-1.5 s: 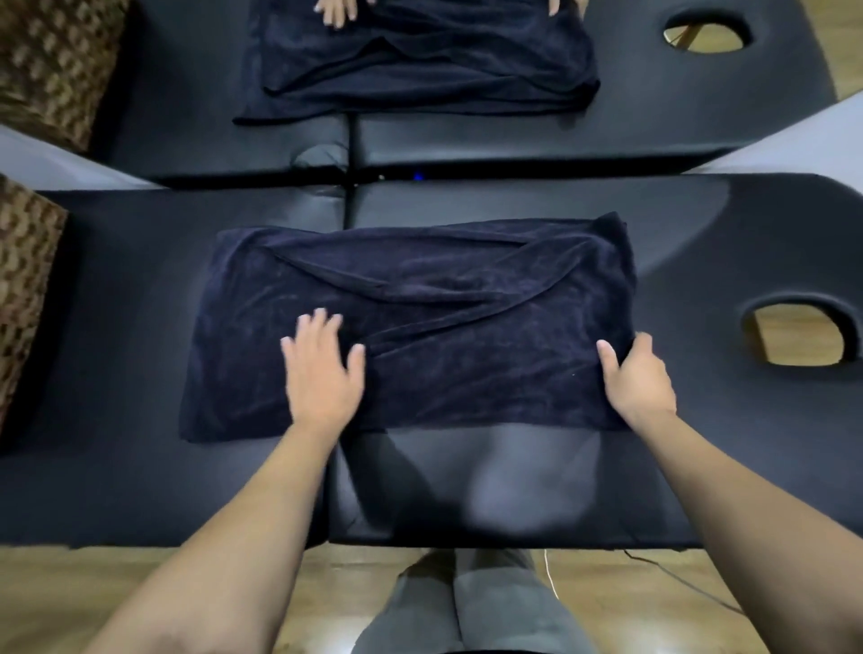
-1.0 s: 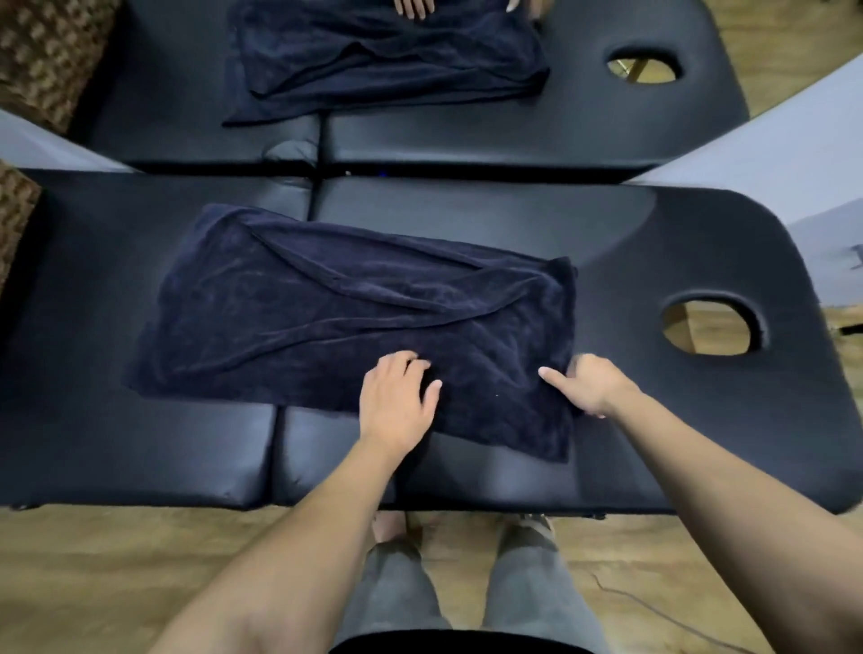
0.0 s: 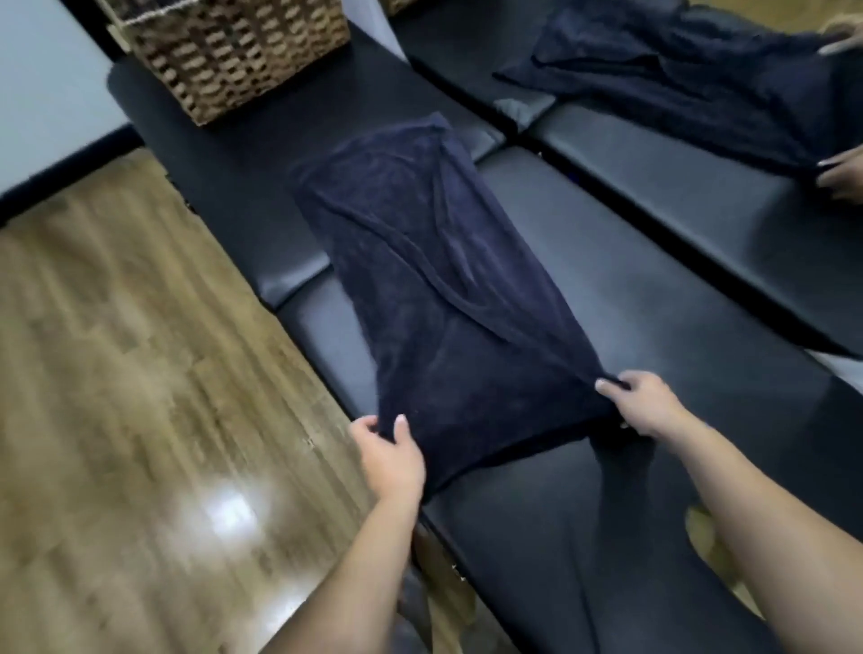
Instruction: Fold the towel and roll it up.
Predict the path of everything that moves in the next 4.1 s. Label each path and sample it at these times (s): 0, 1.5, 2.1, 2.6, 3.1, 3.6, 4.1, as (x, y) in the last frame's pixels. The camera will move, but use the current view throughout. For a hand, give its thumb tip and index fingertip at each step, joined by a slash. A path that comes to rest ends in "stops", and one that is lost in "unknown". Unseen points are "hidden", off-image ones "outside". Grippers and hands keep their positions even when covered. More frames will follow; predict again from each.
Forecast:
dark navy towel: (445, 307) (442, 343) (445, 331) (437, 312) (428, 291) (426, 286) (441, 316)
left hand: (404, 426)/(387, 429) (334, 274)/(324, 295) (321, 270)/(318, 289) (328, 206)/(309, 229) (314, 170)/(307, 199) (298, 168)/(289, 175) (427, 290)/(412, 271)
right hand: (596, 390)/(610, 408) (463, 252)/(485, 263) (515, 240)/(525, 264) (455, 184)/(471, 198) (452, 116)/(467, 160) (453, 134)/(458, 130) (449, 286)/(455, 262)

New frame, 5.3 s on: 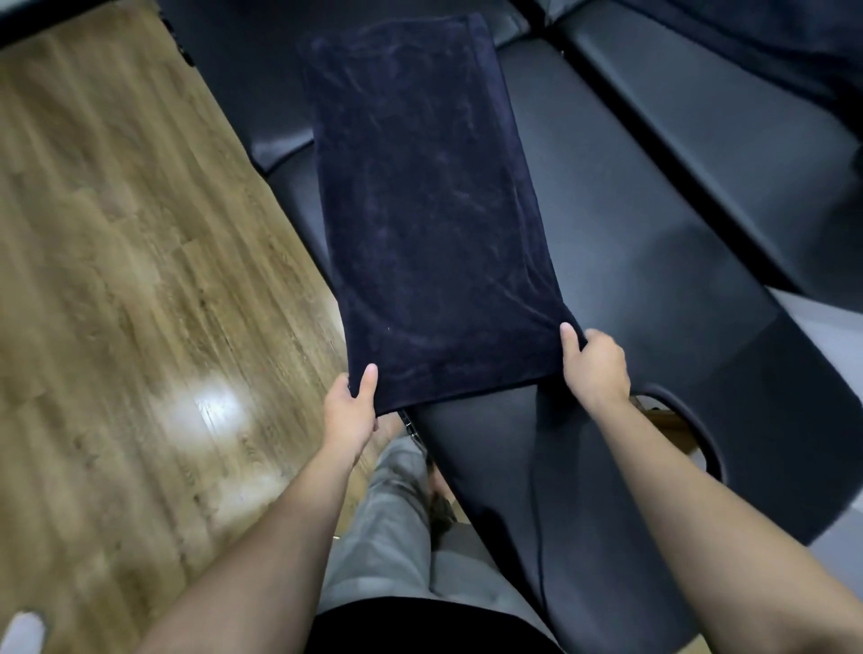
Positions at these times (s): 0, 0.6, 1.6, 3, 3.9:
left hand: (369, 365)/(368, 385) (382, 378)/(365, 349) (339, 362)/(387, 375) (448, 348)/(428, 297) (439, 311)/(428, 292)
right hand: (571, 325)/(582, 357) (545, 389)/(556, 344) (550, 346)/(562, 317) (495, 348)/(499, 303) (493, 284)/(493, 278)

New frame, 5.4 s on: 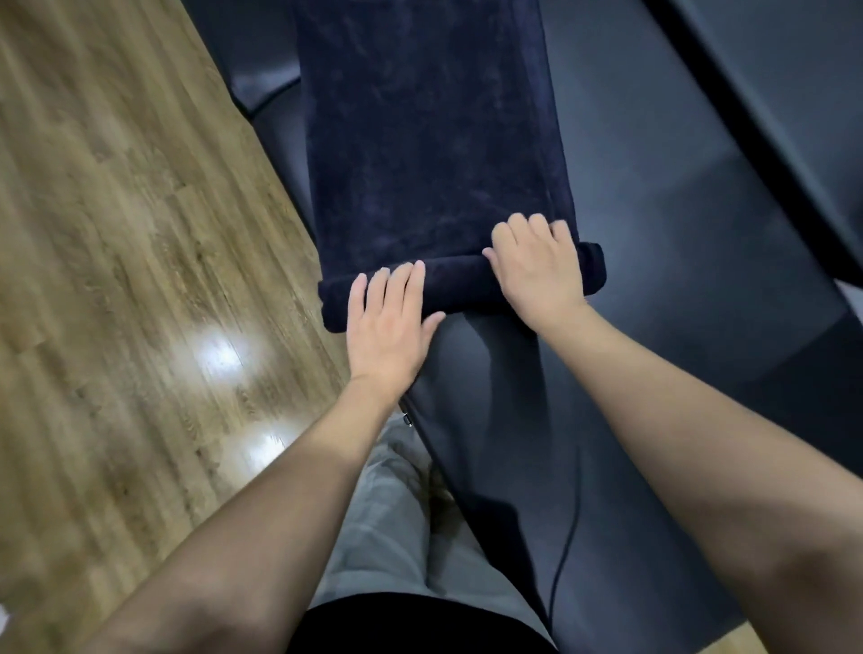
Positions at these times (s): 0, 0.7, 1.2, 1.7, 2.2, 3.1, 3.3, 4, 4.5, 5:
dark navy towel: (442, 175) (437, 152) (432, 126) (437, 107) (451, 120) (453, 103) (456, 104) (459, 110) (456, 124) (462, 122)
left hand: (434, 310)/(406, 270) (430, 262)/(402, 239) (425, 189)/(400, 216) (445, 185)/(405, 197) (439, 201)/(407, 201) (443, 144)/(416, 175) (455, 127)/(428, 163) (463, 131)/(434, 163) (446, 163)/(423, 182) (463, 132)/(436, 168)
right hand: (498, 248)/(517, 248) (475, 209)/(506, 236) (470, 213)/(501, 206) (462, 183)/(491, 187) (459, 167)/(477, 200) (477, 154)/(495, 175) (470, 174)/(493, 178) (475, 162)/(492, 178) (474, 135)/(483, 171) (475, 157)/(492, 185)

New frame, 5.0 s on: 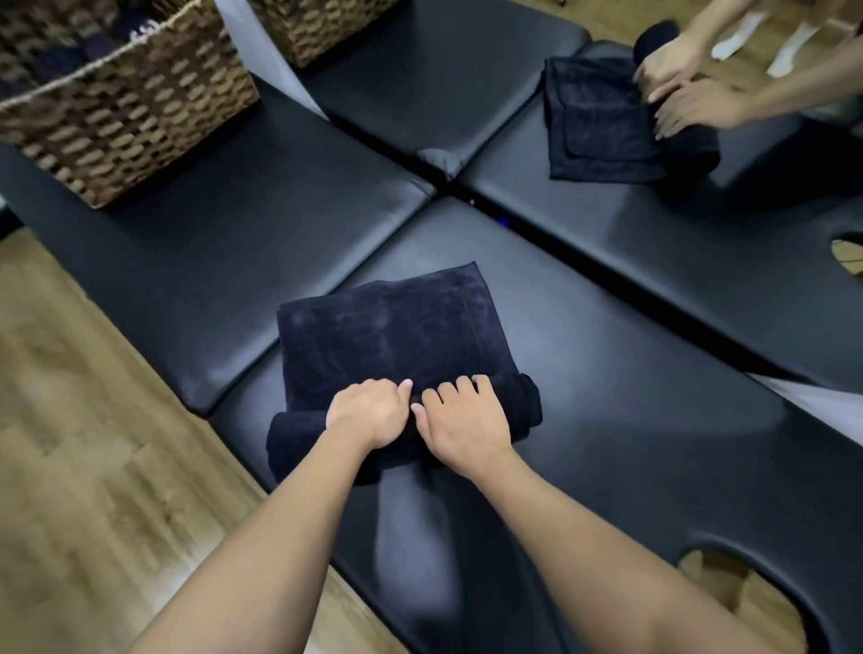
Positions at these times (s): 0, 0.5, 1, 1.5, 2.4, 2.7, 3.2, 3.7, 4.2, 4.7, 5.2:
dark navy towel: (401, 371) (401, 377) (406, 382) (401, 382) (400, 374) (397, 370) (401, 368) (398, 355) (385, 360) (390, 367) (347, 391)
left hand: (404, 378)/(390, 409) (402, 398)/(387, 425) (400, 376)/(392, 408) (393, 385)/(377, 412) (387, 351)/(376, 383) (382, 350)/(374, 372) (387, 334)/(378, 364) (384, 332)/(386, 337) (394, 379)/(342, 358) (391, 367)/(392, 371) (332, 378)/(376, 388)
right hand: (423, 402)/(445, 413) (419, 381)/(430, 397) (423, 395)/(445, 408) (419, 381)/(438, 388) (418, 376)/(434, 372) (409, 347)/(431, 362) (410, 334)/(431, 347) (409, 323)/(430, 336) (413, 332)/(428, 359) (430, 357)/(433, 383) (372, 354)/(385, 395)

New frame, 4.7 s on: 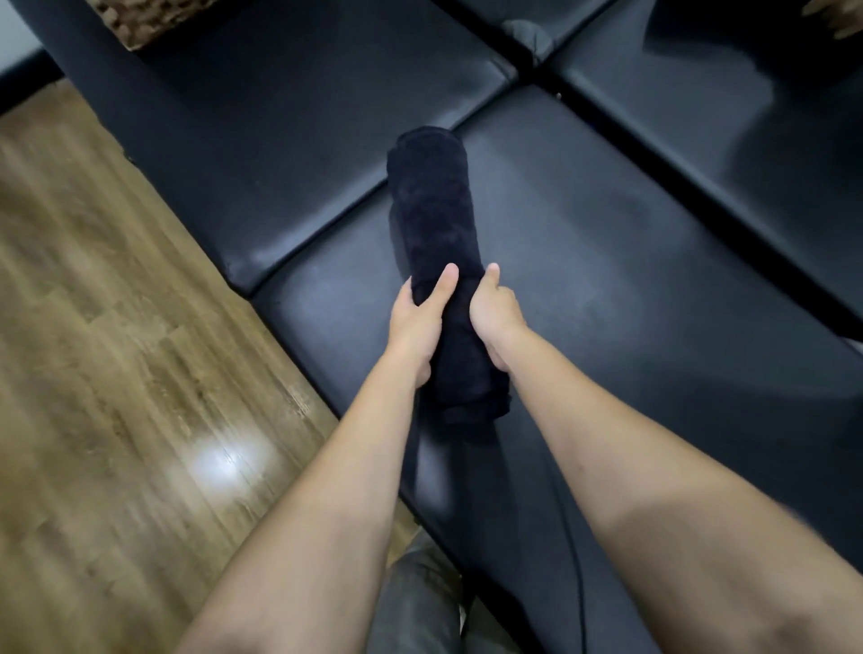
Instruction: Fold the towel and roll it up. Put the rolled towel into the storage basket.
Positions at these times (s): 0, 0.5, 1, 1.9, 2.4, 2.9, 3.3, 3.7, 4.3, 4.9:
dark navy towel: (449, 270) (405, 287) (337, 228) outside outside outside outside outside outside outside
left hand: (455, 266)/(450, 274) (399, 261)/(441, 284) (352, 182)/(362, 176) outside outside outside outside outside outside outside
right hand: (495, 264)/(487, 296) (446, 242)/(447, 294) (303, 86)/(368, 132) outside outside outside outside outside outside outside

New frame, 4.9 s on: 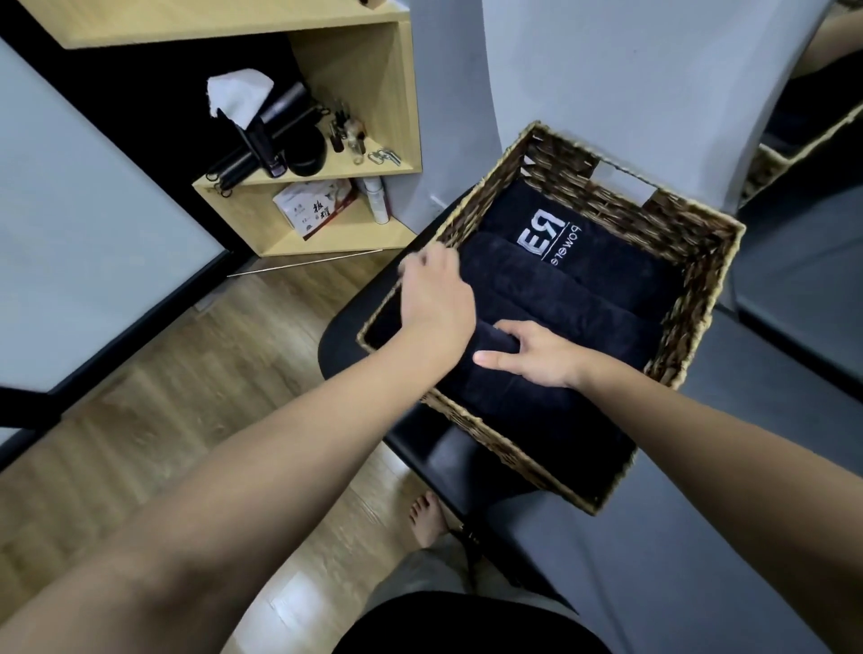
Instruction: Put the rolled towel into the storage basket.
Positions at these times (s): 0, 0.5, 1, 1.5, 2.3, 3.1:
left hand: (454, 298)/(441, 291) (495, 323)/(459, 333) (494, 324)/(461, 343) (491, 327)/(458, 341) (484, 331)/(455, 346) (539, 342)/(521, 328)
right hand: (475, 357)/(483, 354) (505, 380)/(529, 387) (516, 420)/(525, 380) (510, 418)/(532, 397) (516, 421)/(526, 427) (558, 373)/(572, 389)

